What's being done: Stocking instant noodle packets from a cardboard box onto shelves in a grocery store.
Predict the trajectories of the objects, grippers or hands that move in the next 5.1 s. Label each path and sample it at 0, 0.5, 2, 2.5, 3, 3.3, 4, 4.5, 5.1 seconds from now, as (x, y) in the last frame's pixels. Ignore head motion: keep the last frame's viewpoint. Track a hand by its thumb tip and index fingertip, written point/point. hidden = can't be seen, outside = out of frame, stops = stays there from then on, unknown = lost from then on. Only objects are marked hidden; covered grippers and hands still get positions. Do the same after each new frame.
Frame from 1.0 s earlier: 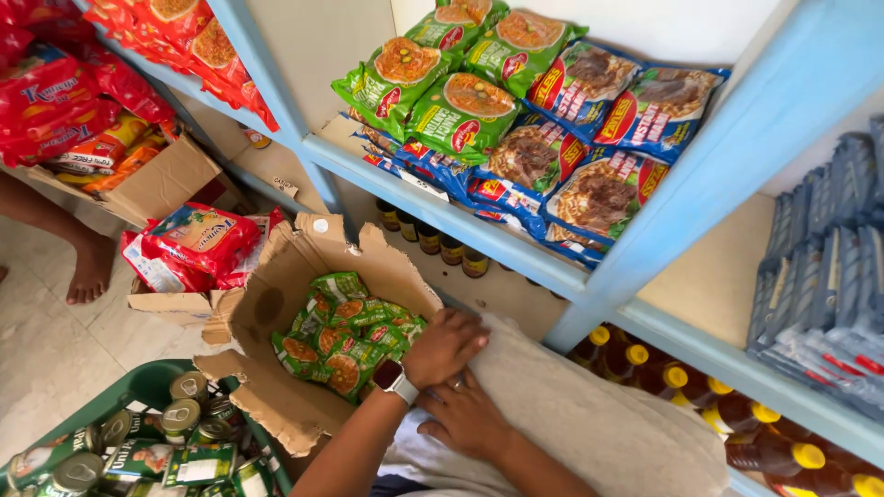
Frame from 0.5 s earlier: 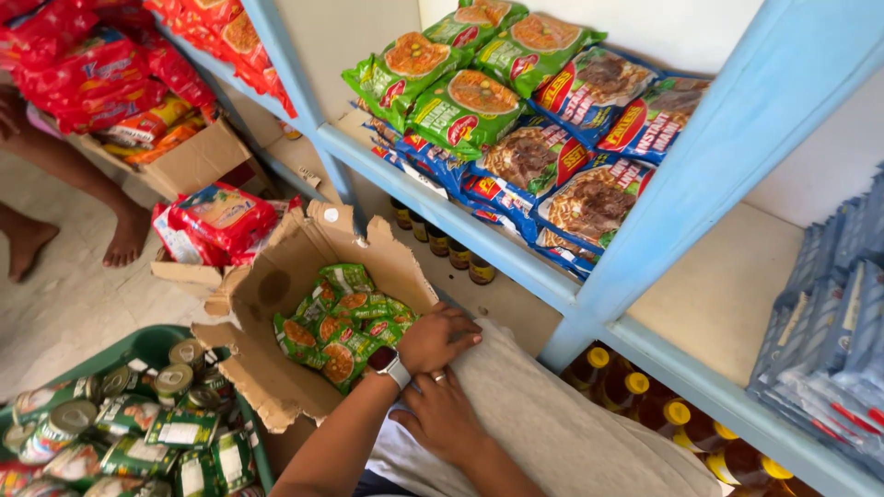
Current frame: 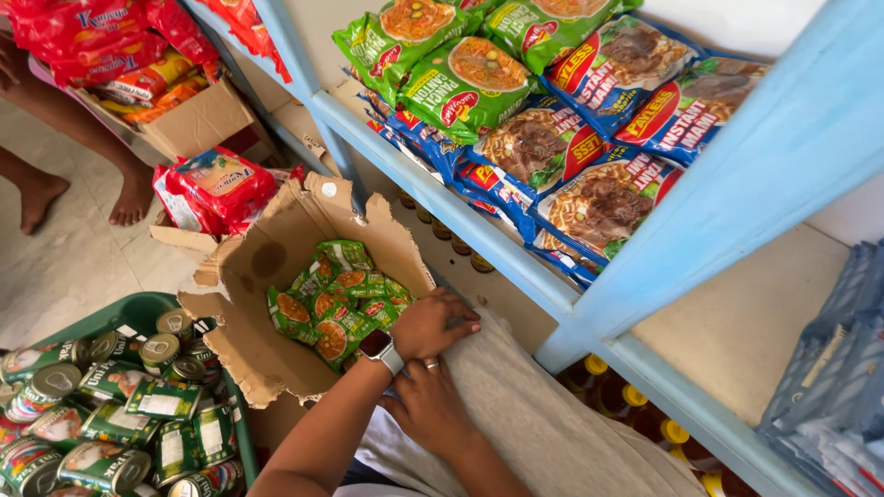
green pancit canton noodle packet: hidden hidden hidden (380, 324) (384, 276) (420, 361) (553, 142) (585, 107) (603, 104)
left hand: (476, 329)/(472, 322) (476, 326)/(473, 322) (411, 251)/(425, 253) (385, 337)/(368, 311) (372, 264)/(374, 261) (397, 330)/(398, 320) (508, 209)/(553, 165) (558, 159)/(605, 117) (514, 138)/(515, 78)
right hand: (379, 402)/(388, 377) (385, 399)/(391, 377) (380, 387)/(372, 361) (381, 384)/(370, 359) (382, 381)/(392, 343) (410, 395)/(427, 364) (562, 274)/(571, 209) (538, 236)/(571, 167) (557, 99)/(572, 75)

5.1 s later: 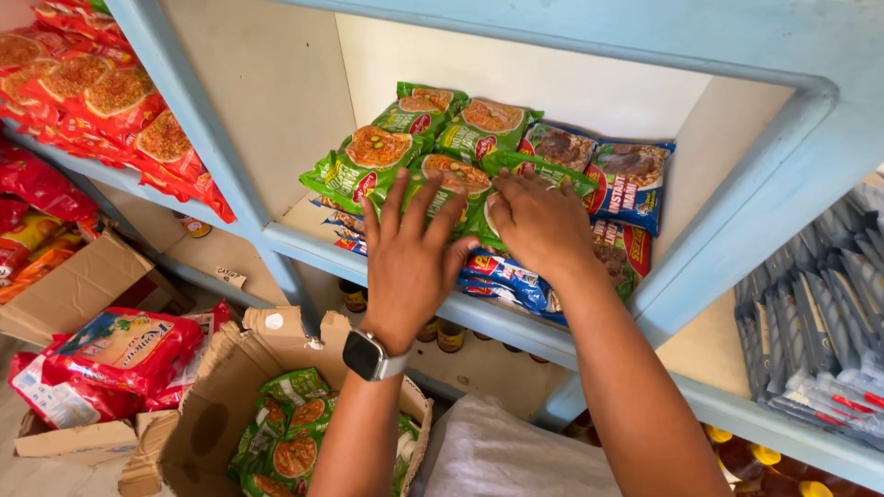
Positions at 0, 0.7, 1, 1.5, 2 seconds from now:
green pancit canton noodle packet: (532, 197) (526, 225) stops
green pancit canton noodle packet: (311, 413) (314, 407) (315, 405) (316, 403) (322, 367)
left hand: (477, 242)/(466, 195) (335, 354)/(337, 336) (329, 406)/(322, 405) (327, 400)/(317, 394) (309, 381)/(309, 365)
right hand: (496, 200)/(498, 178) (396, 443)/(379, 404) (362, 481)/(365, 465) (363, 468)/(360, 446) (360, 469)/(356, 416)

